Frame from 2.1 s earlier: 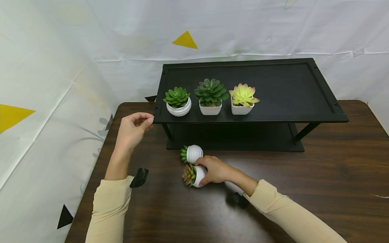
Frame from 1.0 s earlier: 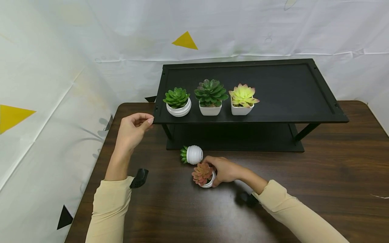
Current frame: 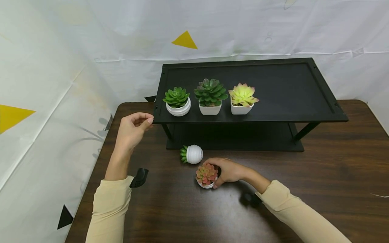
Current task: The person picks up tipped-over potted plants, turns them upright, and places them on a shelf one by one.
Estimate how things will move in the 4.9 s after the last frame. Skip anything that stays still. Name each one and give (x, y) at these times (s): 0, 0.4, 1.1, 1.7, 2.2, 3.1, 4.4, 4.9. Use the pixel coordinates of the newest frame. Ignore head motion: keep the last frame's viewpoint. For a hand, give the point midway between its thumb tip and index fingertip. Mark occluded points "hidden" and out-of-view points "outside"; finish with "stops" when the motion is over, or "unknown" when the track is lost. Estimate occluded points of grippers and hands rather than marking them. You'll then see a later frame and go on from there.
reddish succulent in round white pot: (207, 175) (206, 176) (207, 174) (211, 172) (219, 166) (242, 147) (272, 114) (277, 107)
right hand: (209, 175) (208, 176) (209, 175) (213, 173) (219, 167) (240, 149) (270, 121) (275, 115)

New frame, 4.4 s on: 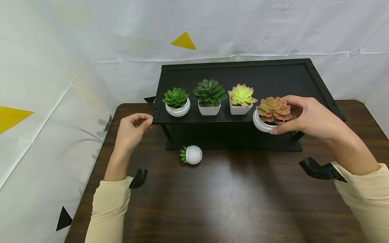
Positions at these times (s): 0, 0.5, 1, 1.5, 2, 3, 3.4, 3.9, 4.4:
reddish succulent in round white pot: (271, 114) (276, 107) (277, 101) (277, 99) stops
right hand: (269, 121) (274, 115) (275, 109) (275, 105) (274, 103) (280, 103) (286, 106) (288, 116) (283, 128)

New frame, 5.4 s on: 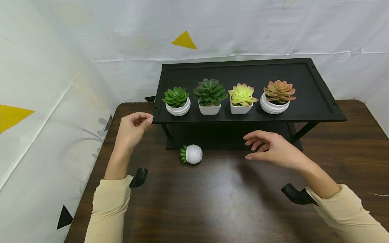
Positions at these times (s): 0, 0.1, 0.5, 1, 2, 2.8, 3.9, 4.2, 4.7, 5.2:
right hand: (244, 147) (241, 149) (228, 154) (215, 158) (198, 155) (191, 152) (193, 153) (192, 153) (195, 155) (199, 158)

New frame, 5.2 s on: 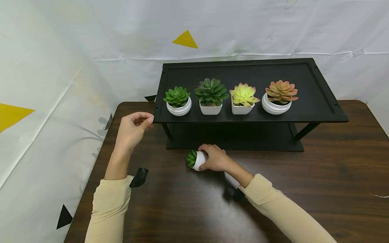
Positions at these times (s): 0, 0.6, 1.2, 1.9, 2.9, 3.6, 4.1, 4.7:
green succulent in round white pot: (197, 160) (199, 162) (206, 165) (209, 167) (210, 168) (219, 163) (227, 155) (241, 146)
right hand: (199, 158) (203, 161) (210, 164) (210, 166) (212, 167) (220, 163) (228, 155) (241, 146)

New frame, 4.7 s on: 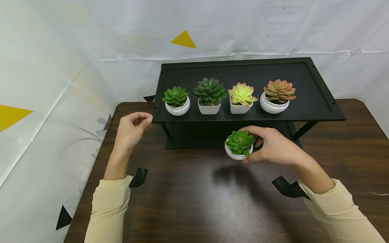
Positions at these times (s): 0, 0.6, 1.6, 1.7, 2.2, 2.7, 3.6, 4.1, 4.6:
green succulent in round white pot: (239, 145) (266, 132) (307, 113) (310, 111) (315, 106) (315, 102) (314, 96) stops
right hand: (240, 146) (265, 134) (302, 117) (304, 115) (309, 109) (309, 107) (307, 101) (307, 102) (311, 102)

